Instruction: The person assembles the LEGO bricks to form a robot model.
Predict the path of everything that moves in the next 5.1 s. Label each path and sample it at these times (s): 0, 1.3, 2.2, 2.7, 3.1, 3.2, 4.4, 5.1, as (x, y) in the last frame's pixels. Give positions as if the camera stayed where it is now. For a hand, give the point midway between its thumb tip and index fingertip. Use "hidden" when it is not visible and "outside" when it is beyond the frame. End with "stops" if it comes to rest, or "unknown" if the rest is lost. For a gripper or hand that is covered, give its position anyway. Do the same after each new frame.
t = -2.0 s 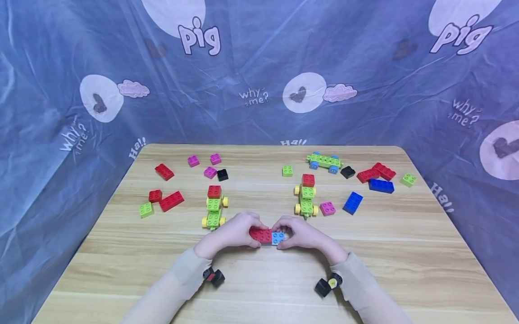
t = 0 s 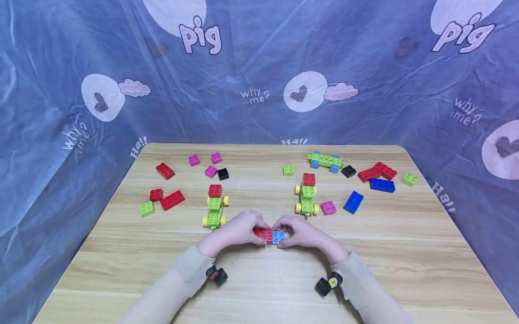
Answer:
right hand: (280, 242) (279, 242) (280, 242) (280, 242) (279, 242) (280, 241) (354, 184) (374, 175)

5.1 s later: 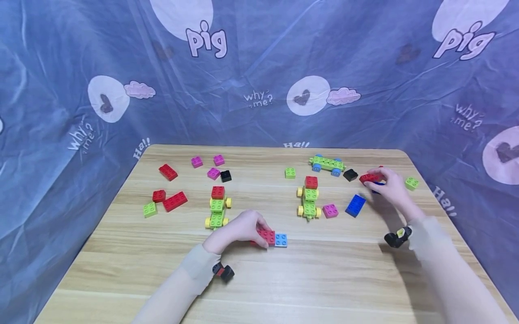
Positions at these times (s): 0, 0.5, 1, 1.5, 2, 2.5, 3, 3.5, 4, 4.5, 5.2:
long red brick: (371, 177) (371, 178) (371, 179) (368, 179) (365, 180) (365, 180) (364, 179) (368, 176) (358, 169) (334, 177) (297, 213)
right hand: (376, 178) (376, 178) (376, 179) (374, 180) (370, 181) (367, 181) (366, 181) (370, 176) (361, 170) (334, 179) (297, 217)

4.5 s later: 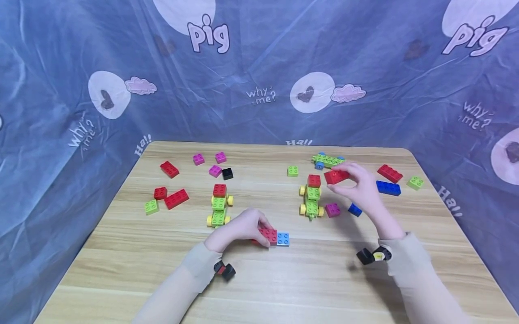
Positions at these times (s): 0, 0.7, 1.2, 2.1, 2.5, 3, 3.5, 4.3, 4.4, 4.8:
long red brick: (337, 176) (299, 212) (295, 227) (290, 231) stops
right hand: (337, 178) (300, 217) (292, 233) (288, 237) stops

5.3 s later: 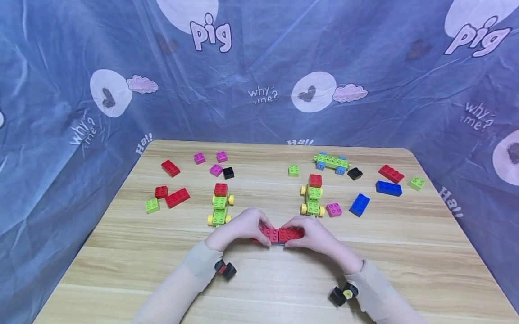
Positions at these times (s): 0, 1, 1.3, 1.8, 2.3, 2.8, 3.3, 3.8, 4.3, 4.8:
left hand: (277, 241) (277, 241) (277, 241) (277, 241) (277, 241) (277, 241) (277, 241) (277, 242) (261, 243) (261, 242)
right hand: (288, 240) (287, 239) (286, 239) (286, 240) (287, 240) (287, 240) (288, 240) (288, 241) (287, 242) (276, 242)

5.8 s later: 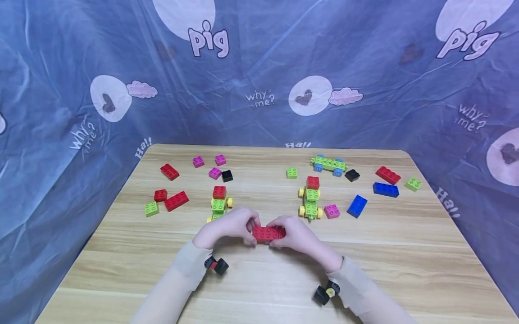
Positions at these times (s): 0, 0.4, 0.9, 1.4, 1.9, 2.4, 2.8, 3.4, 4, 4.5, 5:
long red brick: (264, 233) (267, 222) (266, 213) (261, 206) (260, 202) (261, 201) (261, 202) (261, 200) stops
long red brick: (281, 232) (284, 223) (283, 214) (279, 208) (278, 204) (279, 204) (279, 203) (279, 202) stops
green brick car with yellow wheels and red top: (218, 206) (218, 206) (218, 206) (218, 206) (218, 206) (218, 206) (218, 206) (216, 209) (227, 211) (241, 216) (250, 220)
left hand: (262, 239) (266, 226) (265, 212) (259, 203) (243, 189) (227, 187) (225, 190) (224, 193) (234, 193) (250, 199) (259, 205)
right hand: (272, 240) (274, 229) (273, 218) (268, 210) (267, 205) (268, 205) (268, 205) (268, 203) stops

